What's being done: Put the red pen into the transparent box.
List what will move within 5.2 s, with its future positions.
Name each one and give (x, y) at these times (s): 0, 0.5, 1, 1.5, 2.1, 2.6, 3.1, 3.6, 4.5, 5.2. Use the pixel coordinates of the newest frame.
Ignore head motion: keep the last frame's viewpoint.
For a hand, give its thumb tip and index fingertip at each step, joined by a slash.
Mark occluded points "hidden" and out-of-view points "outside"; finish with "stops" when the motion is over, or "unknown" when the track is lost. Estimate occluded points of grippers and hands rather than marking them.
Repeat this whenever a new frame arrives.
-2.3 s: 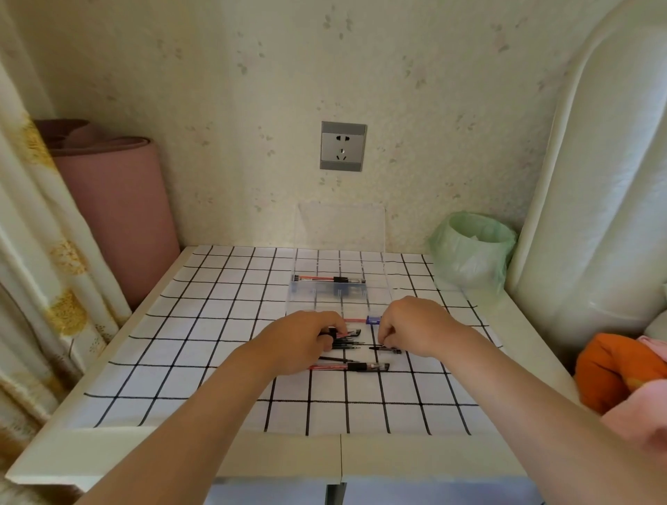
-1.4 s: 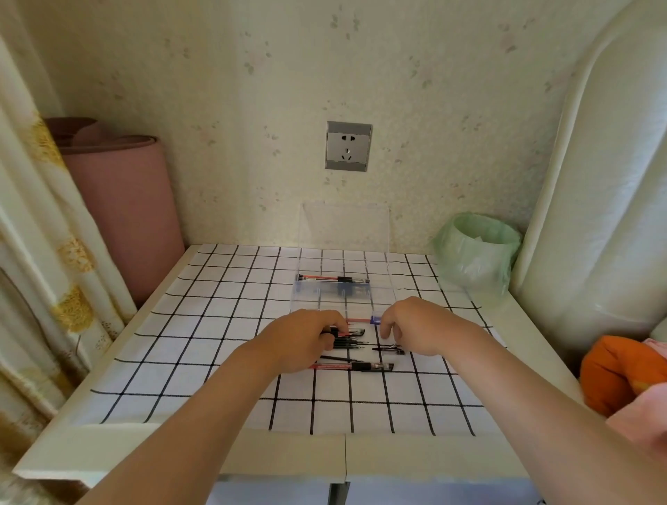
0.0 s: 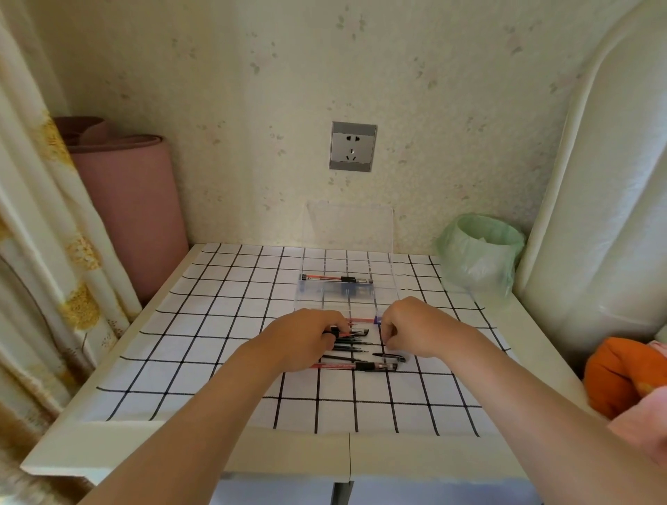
gel pen with black grip: (331, 331) (334, 320) (334, 315) (334, 325) (335, 328) (335, 328) (336, 330) (334, 326) (335, 327) (337, 317)
clear pen cap with black clip: (391, 356) (391, 356) (391, 356) (391, 356) (391, 356) (391, 356) (391, 356) (391, 356) (372, 324) (361, 317)
left hand: (332, 331)/(349, 327) (333, 319)/(352, 318) (337, 313)/(352, 309) (341, 324)/(347, 327) (343, 332)/(346, 331) (343, 335)/(348, 334) (344, 334)/(346, 334) (341, 329)/(343, 328) (341, 330)/(345, 328) (343, 319)/(346, 318)
right hand: (393, 341)/(388, 345) (362, 308)/(358, 305) (356, 306)/(354, 302) (350, 322)/(350, 323) (346, 335)/(344, 326) (350, 337)/(353, 327) (351, 330)/(351, 330) (355, 329)/(354, 322) (365, 334)/(361, 326) (352, 322)/(348, 318)

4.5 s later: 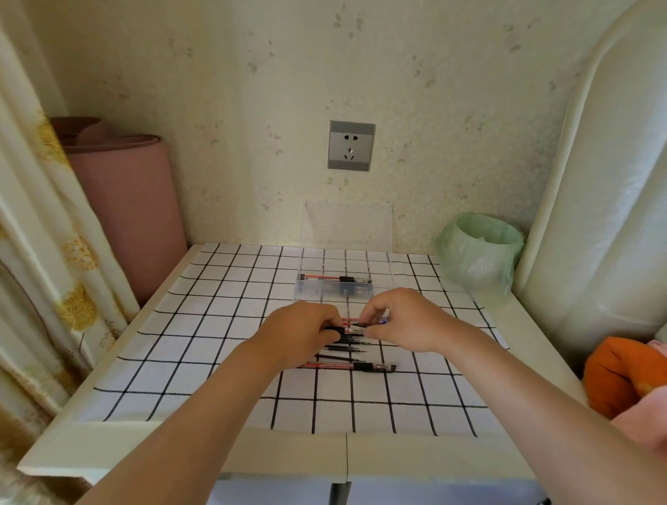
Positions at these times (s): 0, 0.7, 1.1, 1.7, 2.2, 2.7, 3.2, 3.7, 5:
gel pen with black grip: (332, 327) (335, 317) (322, 317) (349, 276) (332, 279) stops
red gel pen with black grip: (350, 365) (350, 365) (350, 365) (350, 365) (350, 365) (350, 365) (351, 366) (342, 322) (301, 328)
clear pen cap with black clip: (369, 324) (358, 317) (345, 314) hidden hidden hidden hidden hidden hidden
left hand: (339, 330)/(343, 328) (340, 319)/(344, 318) (318, 319)/(327, 319) (314, 302)/(302, 271) (317, 306)/(301, 279) (320, 308)/(319, 290) (342, 364)/(342, 358) (336, 324)/(337, 325) (301, 334)/(301, 331)
right hand: (362, 334)/(359, 326) (349, 322)/(345, 318) (333, 318)/(331, 324) (371, 271)/(366, 272) (361, 274)/(353, 268) (354, 293)/(345, 295) (370, 376)/(371, 362) (350, 326)/(356, 332) (375, 327)/(364, 332)

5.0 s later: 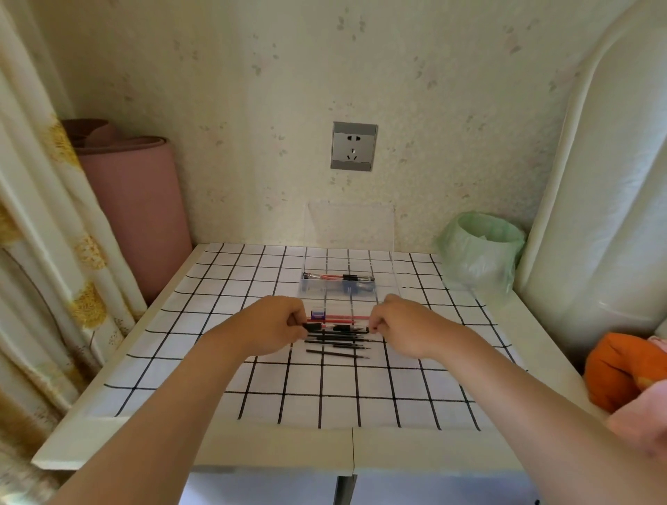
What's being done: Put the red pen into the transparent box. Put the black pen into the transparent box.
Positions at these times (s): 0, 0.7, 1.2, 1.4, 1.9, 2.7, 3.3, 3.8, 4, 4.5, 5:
red gel pen with black grip: (306, 326) (323, 341) (330, 312) (330, 311) (332, 308) (309, 316) (309, 327) (314, 335) (314, 336) (311, 335) (307, 334)
clear pen cap with black clip: (373, 328) (380, 340) (386, 350) stops
red ink refill: hidden hidden hidden hidden hidden (353, 318) (337, 336) (332, 352) (332, 352) (328, 350) (325, 348)
red ink refill: (347, 318) (347, 318) (347, 318) (347, 318) (347, 318) (347, 318) (347, 318) (347, 318) (347, 318) (332, 312) (335, 309)
left hand: (307, 331)/(307, 328) (319, 348)/(319, 346) (326, 312)/(330, 321) (327, 311)/(329, 320) (325, 303)/(325, 319) (322, 322)/(316, 320) (318, 335)/(313, 333) (314, 349)/(310, 346) (313, 351)/(309, 346) (309, 350)/(306, 346) (308, 347)/(301, 345)
right hand: (379, 324)/(367, 329) (342, 341)/(335, 338) (345, 319)/(348, 308) (342, 315)/(339, 302) (344, 309)/(344, 307) (382, 322)/(381, 321) (384, 335)/(385, 334) (375, 296)/(361, 292) (360, 310)/(355, 314) (361, 314)/(366, 321) (353, 307)/(354, 318)

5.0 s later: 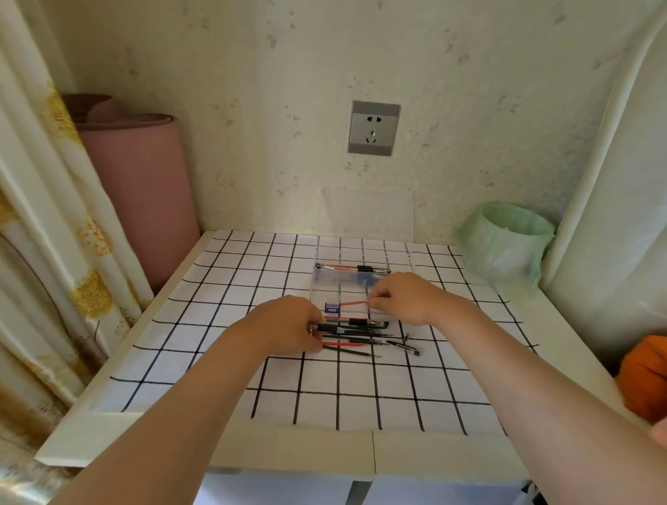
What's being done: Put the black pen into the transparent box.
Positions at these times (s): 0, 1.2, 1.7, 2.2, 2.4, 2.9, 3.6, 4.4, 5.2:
red gel pen with black grip: (322, 328) (325, 301) (322, 301) (321, 305) (324, 306) (332, 308) (339, 313) (339, 307) (339, 299)
red ink refill: (354, 303) (372, 302) (372, 302) (366, 306) (365, 307) (365, 307) (366, 313) (361, 308) hidden
left hand: (323, 342)/(316, 340) (331, 302)/(333, 303) (326, 301)/(340, 296) (326, 306)/(341, 300) (330, 308)/(348, 295) (336, 307)/(356, 297) (343, 313)/(364, 308) (343, 309)/(358, 307) (341, 302)/(351, 303)
right hand: (370, 301)/(372, 312) (394, 305)/(384, 300) (393, 304)/(384, 300) (384, 306)/(374, 302) (378, 309)/(370, 303) (396, 300)/(378, 289) (400, 325)/(392, 324) (367, 310)/(365, 303) (355, 298)/(354, 295)

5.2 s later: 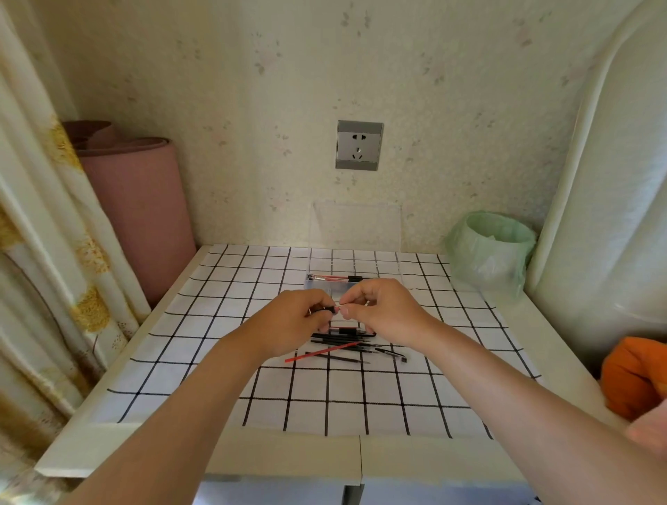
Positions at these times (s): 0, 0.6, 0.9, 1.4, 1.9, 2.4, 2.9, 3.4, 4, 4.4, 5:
red gel pen with black grip: (326, 309) (325, 316) (326, 315) (327, 319) (330, 322) (330, 332) (336, 325) (335, 318) (352, 274) (340, 278) (335, 281)
clear pen cap with black clip: (393, 354) (393, 354) (393, 354) (393, 354) (393, 354) (388, 349) (366, 325) (359, 315) hidden hidden hidden
left hand: (329, 312)/(338, 313) (331, 316)/(336, 326) (333, 316)/(340, 321) (333, 320)/(338, 324) (337, 324)/(341, 328) (339, 338)/(343, 342) (341, 328)/(345, 333) (337, 321)/(337, 330) (324, 306)/(318, 269) (328, 314)/(322, 277) (315, 322)/(325, 309)
right hand: (342, 308)/(341, 305) (341, 319)/(340, 314) (340, 308)/(346, 324) (339, 325)/(342, 320) (343, 326)/(345, 329) (385, 359)/(385, 347) (358, 335)/(360, 327) (343, 322)/(344, 327) (379, 268)/(369, 264) (367, 277)/(351, 274) (359, 323)/(356, 327)

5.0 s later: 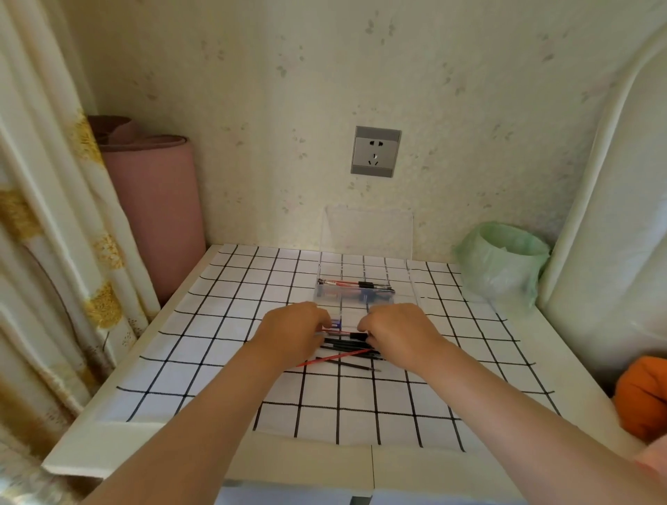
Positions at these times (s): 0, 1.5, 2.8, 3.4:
capped gel pen with black grip: (349, 334) (328, 334) (342, 308) (349, 315)
bunch of black ink refills: (349, 348) (336, 346) (342, 309) (349, 309)
left hand: (326, 327)/(336, 314) (323, 360)/(314, 330) (332, 307)/(334, 303) (334, 316)/(333, 283)
right hand: (370, 330)/(367, 334) (347, 362)/(335, 333) (372, 313)/(351, 306) (362, 290)/(353, 280)

